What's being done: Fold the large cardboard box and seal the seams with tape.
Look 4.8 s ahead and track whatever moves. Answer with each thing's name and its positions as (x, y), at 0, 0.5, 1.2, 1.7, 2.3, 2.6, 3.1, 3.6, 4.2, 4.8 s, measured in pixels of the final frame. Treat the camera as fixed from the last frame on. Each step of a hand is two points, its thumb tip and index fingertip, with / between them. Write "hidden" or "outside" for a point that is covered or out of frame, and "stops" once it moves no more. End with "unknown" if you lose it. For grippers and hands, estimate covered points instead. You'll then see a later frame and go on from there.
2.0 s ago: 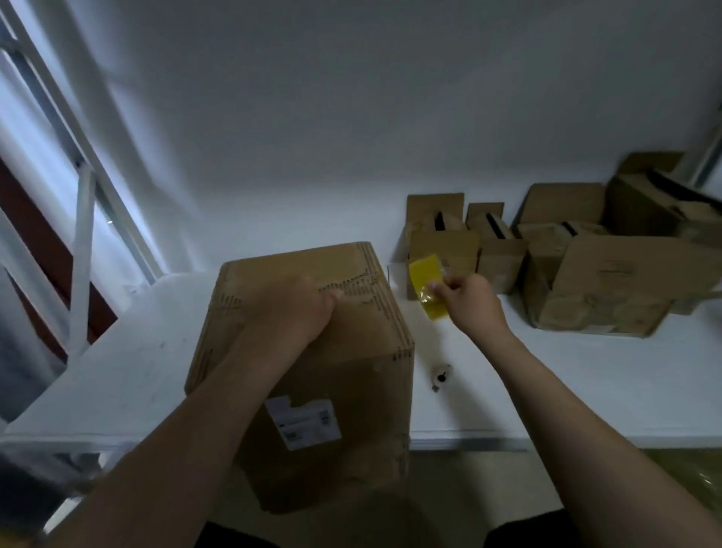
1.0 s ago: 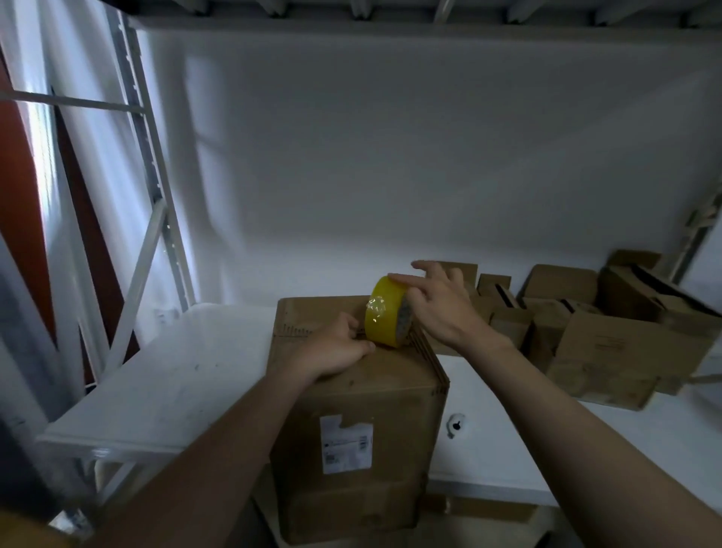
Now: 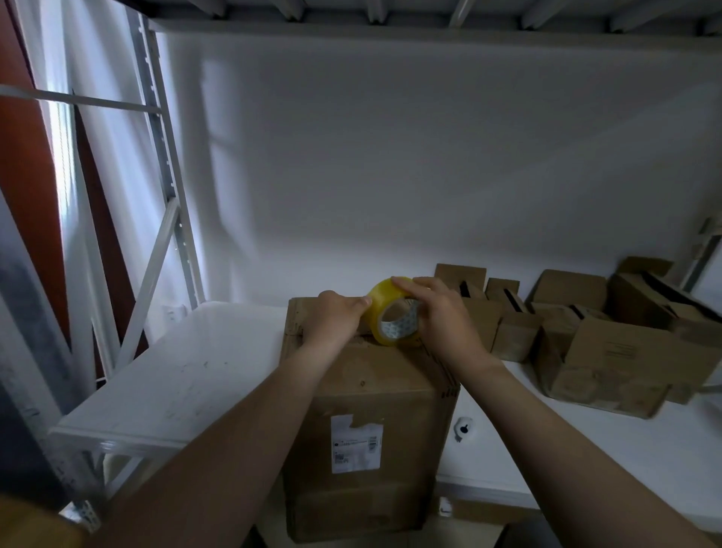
yellow roll of packing tape: (395, 312) (392, 313) (389, 314) (374, 315) (359, 309) (359, 309) (355, 308) (346, 311) (338, 306) (324, 312)
left hand: (368, 292)/(362, 309) (360, 297)/(353, 313) (362, 293)/(359, 328) (331, 291)/(331, 313) (308, 309)/(312, 329) (287, 308)/(282, 329) (257, 310)/(256, 332) (233, 331)/(232, 352) (232, 327)/(232, 348) (246, 365)/(246, 385)
right hand: (424, 310)/(395, 279) (417, 309)/(391, 275) (411, 308)/(385, 277) (392, 308)/(366, 279) (376, 300)/(358, 266) (380, 303)/(348, 281) (377, 302)/(345, 278) (358, 310)/(322, 295) (357, 307)/(317, 279) (344, 311)/(307, 291)

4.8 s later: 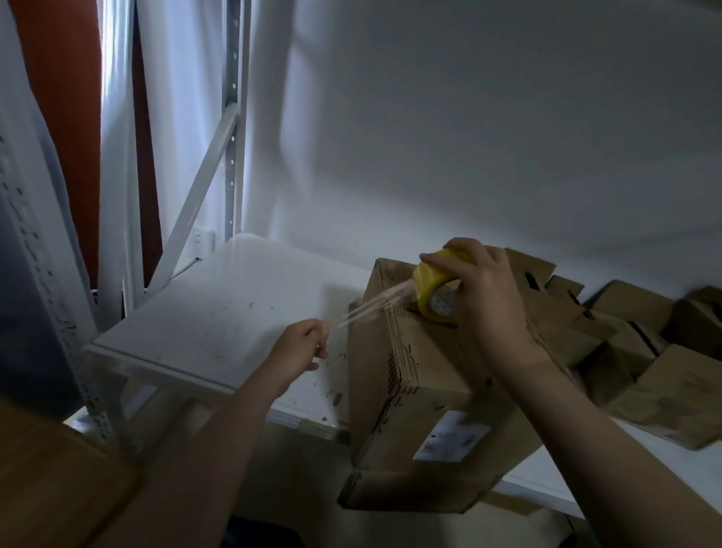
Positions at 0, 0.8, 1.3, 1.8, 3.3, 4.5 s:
large brown cardboard box with white label: (438, 384) (438, 384) (447, 386) (456, 388) (454, 386) (417, 379)
yellow roll of packing tape: (443, 287) (442, 289) (442, 287) (454, 282) (521, 299) (496, 288)
left hand: (323, 322)/(324, 345) (358, 340)/(360, 367) (410, 306)/(383, 301) (398, 319)/(408, 326) (427, 320)/(397, 280) (463, 333)/(416, 282)
right hand: (467, 291)/(428, 258) (464, 296)/(430, 258) (458, 291)/(429, 253) (471, 280)/(473, 228) (540, 312)/(546, 268) (505, 282)/(498, 251)

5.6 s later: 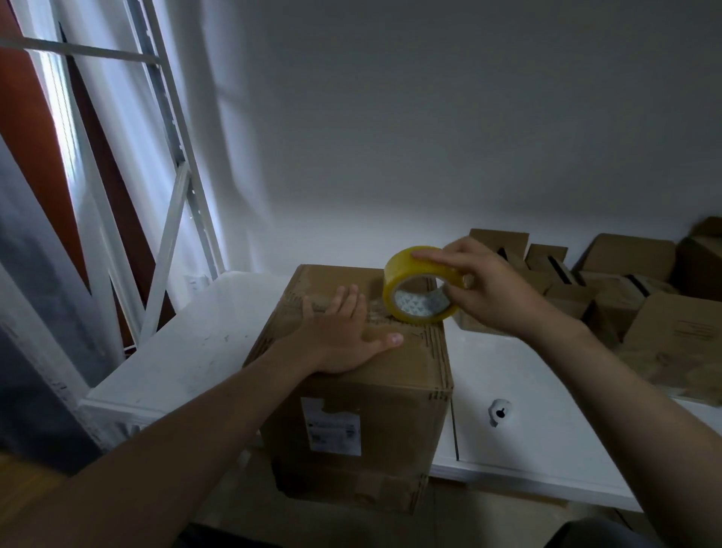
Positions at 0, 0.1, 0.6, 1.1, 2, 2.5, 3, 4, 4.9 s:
large brown cardboard box with white label: (352, 382) (351, 382) (350, 380) (349, 380) (339, 380) (347, 327) (341, 331) (326, 308) (326, 308)
yellow roll of packing tape: (421, 286) (445, 277) (462, 295) (477, 299) (470, 323) (425, 331) (381, 362) (323, 351) (327, 391)
left hand: (398, 337)/(363, 291) (397, 337)/(362, 291) (433, 340)/(399, 293) (436, 341)/(405, 295) (426, 339)/(426, 292) (377, 317)/(389, 281) (328, 323)/(358, 299) (283, 298)/(285, 296) (328, 349)/(321, 356)
right hand: (443, 282)/(415, 247) (464, 272)/(425, 249) (485, 282)/(440, 262) (504, 294)/(468, 258) (499, 332)/(473, 284) (440, 344)/(435, 289) (367, 385)/(386, 325) (324, 295)/(317, 293) (312, 315)/(314, 286)

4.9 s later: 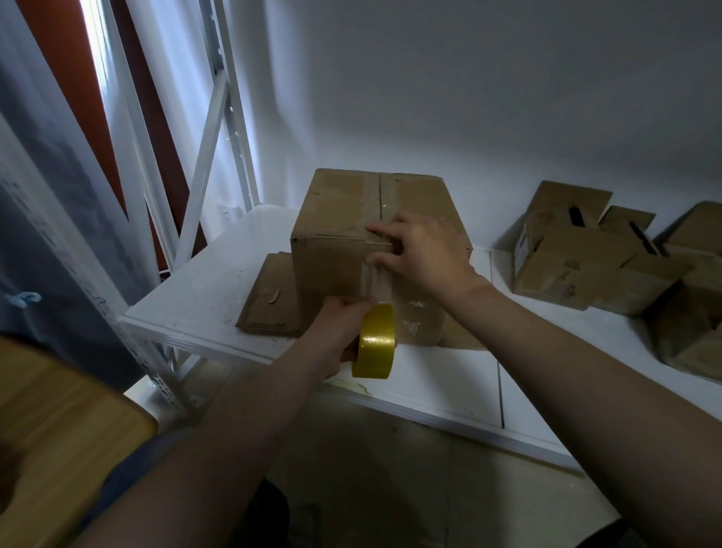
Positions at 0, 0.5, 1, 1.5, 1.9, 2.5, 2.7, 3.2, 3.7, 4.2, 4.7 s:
yellow roll of packing tape: (373, 340) (373, 332) (375, 344) (388, 345) (397, 343) (396, 343) (393, 345) (384, 349) (382, 351) (380, 363) (377, 364)
small white box cutter: hidden hidden hidden hidden (549, 389) (519, 381) (502, 343) (405, 297) (380, 295) (467, 347) (475, 382)
left hand: (380, 296)/(368, 302) (383, 296)/(370, 293) (380, 306)/(379, 304) (395, 314)/(380, 301) (401, 312)/(384, 302) (401, 314)/(383, 305) (395, 314)/(380, 307) (382, 310)/(378, 305) (384, 314)/(382, 311) (394, 323)/(388, 322) (388, 325)/(382, 316)
right hand: (366, 256)/(368, 225) (372, 283)/(374, 227) (381, 287)/(378, 220) (517, 350)/(515, 320) (568, 404)/(548, 387) (522, 393)/(527, 381) (496, 348)/(493, 339) (404, 301)/(398, 292) (370, 295)/(371, 289) (460, 348)/(468, 345) (465, 336)/(466, 286)

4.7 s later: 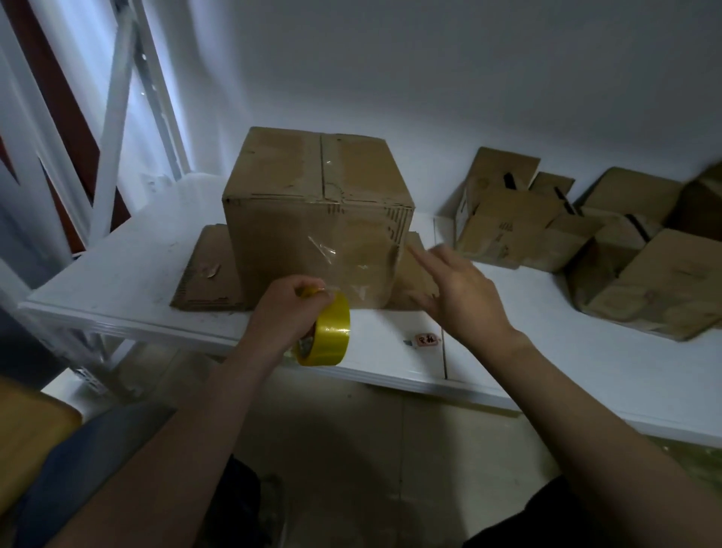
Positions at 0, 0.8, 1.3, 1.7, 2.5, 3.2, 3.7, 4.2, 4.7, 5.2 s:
yellow roll of packing tape: (324, 329) (320, 325) (314, 322) (315, 319) (377, 282) (419, 284) (443, 247) (460, 222) (462, 213) (439, 209)
left hand: (333, 289)/(328, 281) (324, 285)/(320, 277) (322, 282)/(317, 276) (318, 274)/(318, 272) (351, 245)/(361, 244) (341, 201)/(347, 203) (251, 170)/(255, 177) (198, 162)/(199, 169) (192, 164)/(192, 173) (200, 175)/(199, 180)
right hand: (409, 295)/(408, 246) (322, 270)/(342, 194) (307, 263)/(342, 197) (325, 265)/(339, 195) (355, 291)/(368, 252) (389, 285)/(370, 244) (458, 255)/(420, 218) (466, 242)/(434, 209) (469, 250)/(439, 209) (444, 237)/(415, 203)

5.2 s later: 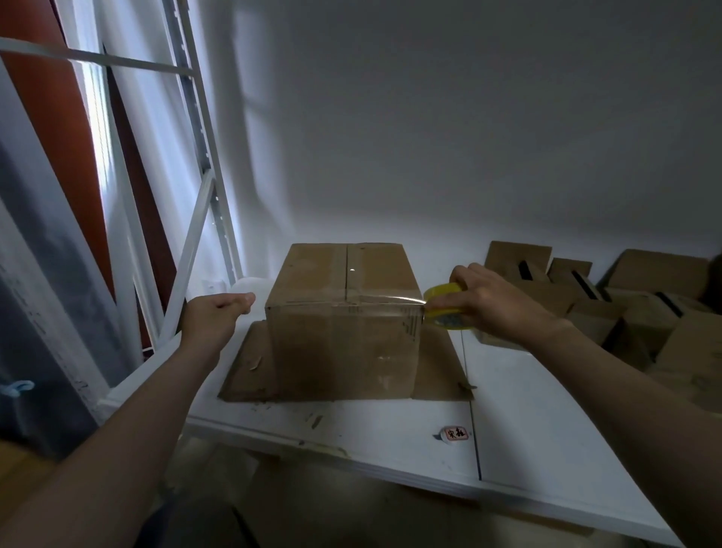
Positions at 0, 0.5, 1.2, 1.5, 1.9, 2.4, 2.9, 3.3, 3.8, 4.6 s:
yellow roll of packing tape: (450, 306) (442, 313) (440, 315) (444, 319) (443, 321) (460, 319) (460, 319) (460, 319) (460, 319) (447, 323)
left hand: (252, 293)/(250, 296) (260, 301)/(265, 302) (411, 306)/(410, 286) (428, 315)/(420, 288) (380, 299)/(358, 274) (350, 293)/(336, 271) (307, 278)/(296, 264) (329, 292)/(310, 272) (307, 295)/(262, 270) (417, 302)/(411, 273)
right hand: (458, 331)/(427, 303) (441, 326)/(418, 307) (435, 327)/(420, 298) (442, 321)/(423, 287) (443, 327)/(425, 286) (357, 278)/(360, 267) (363, 282)/(375, 268) (348, 281)/(357, 268) (337, 314)/(357, 273) (436, 319)/(448, 292)

